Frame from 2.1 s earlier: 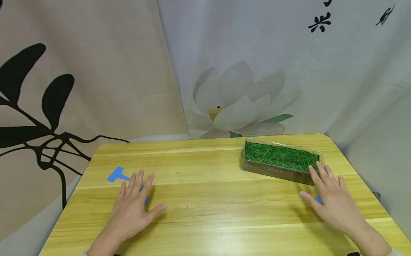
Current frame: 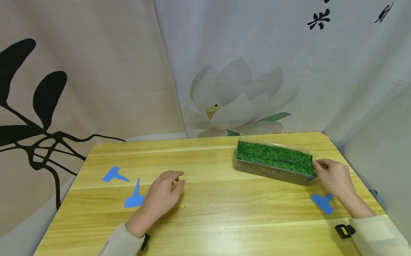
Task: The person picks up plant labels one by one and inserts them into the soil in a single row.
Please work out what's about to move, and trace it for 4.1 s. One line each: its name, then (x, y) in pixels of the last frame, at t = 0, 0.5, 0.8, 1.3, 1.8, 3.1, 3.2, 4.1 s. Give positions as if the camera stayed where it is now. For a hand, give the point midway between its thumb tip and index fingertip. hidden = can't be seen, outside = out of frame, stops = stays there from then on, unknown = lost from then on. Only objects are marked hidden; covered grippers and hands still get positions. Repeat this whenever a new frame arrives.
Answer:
clear plastic tray of soil and green turf: (275, 161) (271, 162) (268, 162) (268, 161) (266, 161) (254, 167) (254, 167) (246, 173)
left hand: (183, 178) (200, 166) (209, 151) (220, 151) (225, 154) (212, 163) (212, 163) (202, 171)
right hand: (311, 163) (306, 163) (303, 163) (303, 162) (300, 162) (290, 165) (290, 164) (282, 170)

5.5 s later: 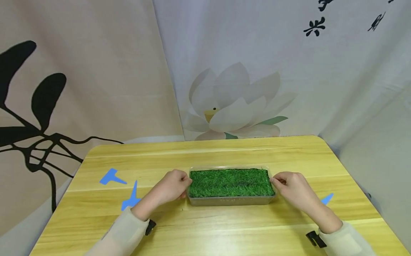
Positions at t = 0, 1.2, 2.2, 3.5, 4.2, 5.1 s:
clear plastic tray of soil and green turf: (231, 185) (225, 194) (220, 199) (219, 204) stops
left hand: (186, 185) (178, 198) (173, 203) (172, 207) stops
right hand: (268, 183) (262, 188) (260, 196) (259, 201) (263, 193) (305, 199)

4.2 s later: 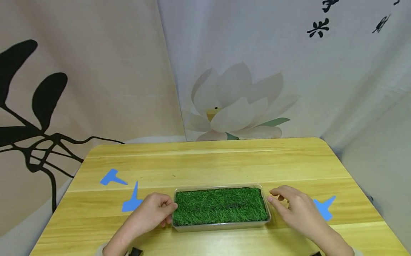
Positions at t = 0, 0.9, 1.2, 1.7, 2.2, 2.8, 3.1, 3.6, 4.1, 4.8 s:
right hand: (265, 197) (307, 204) (320, 210) (317, 213) (313, 207) (316, 204) (311, 206) (312, 203) (315, 205) (316, 204)

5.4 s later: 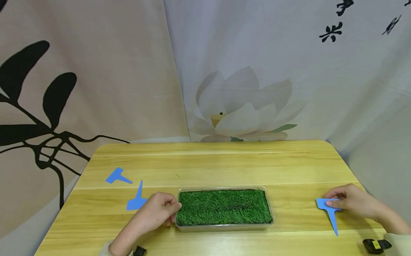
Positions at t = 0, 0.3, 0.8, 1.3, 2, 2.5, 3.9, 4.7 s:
blue T-shaped plant label: (329, 208) (329, 201) (324, 188) (321, 181) (316, 178) (307, 176) (266, 191) (255, 196)
right hand: (321, 201) (323, 196) (325, 185) (325, 178) (323, 175) (316, 176) (272, 190) (261, 196)

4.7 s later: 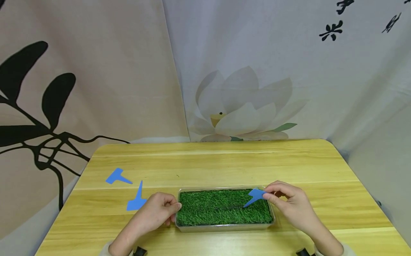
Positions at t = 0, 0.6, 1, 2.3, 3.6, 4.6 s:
blue T-shaped plant label: (256, 196) (254, 197) (255, 198) (249, 201) (245, 203) (246, 202)
right hand: (261, 195) (259, 197) (260, 198) (250, 199) (246, 202) (246, 201)

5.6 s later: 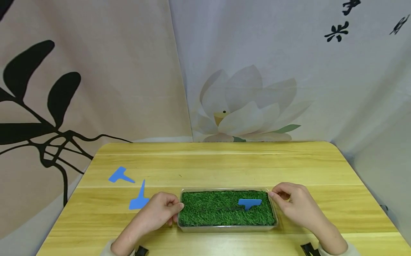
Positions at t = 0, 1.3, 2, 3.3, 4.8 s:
left hand: (180, 210) (180, 210) (172, 202) (137, 163) (119, 173)
right hand: (267, 196) (269, 206) stops

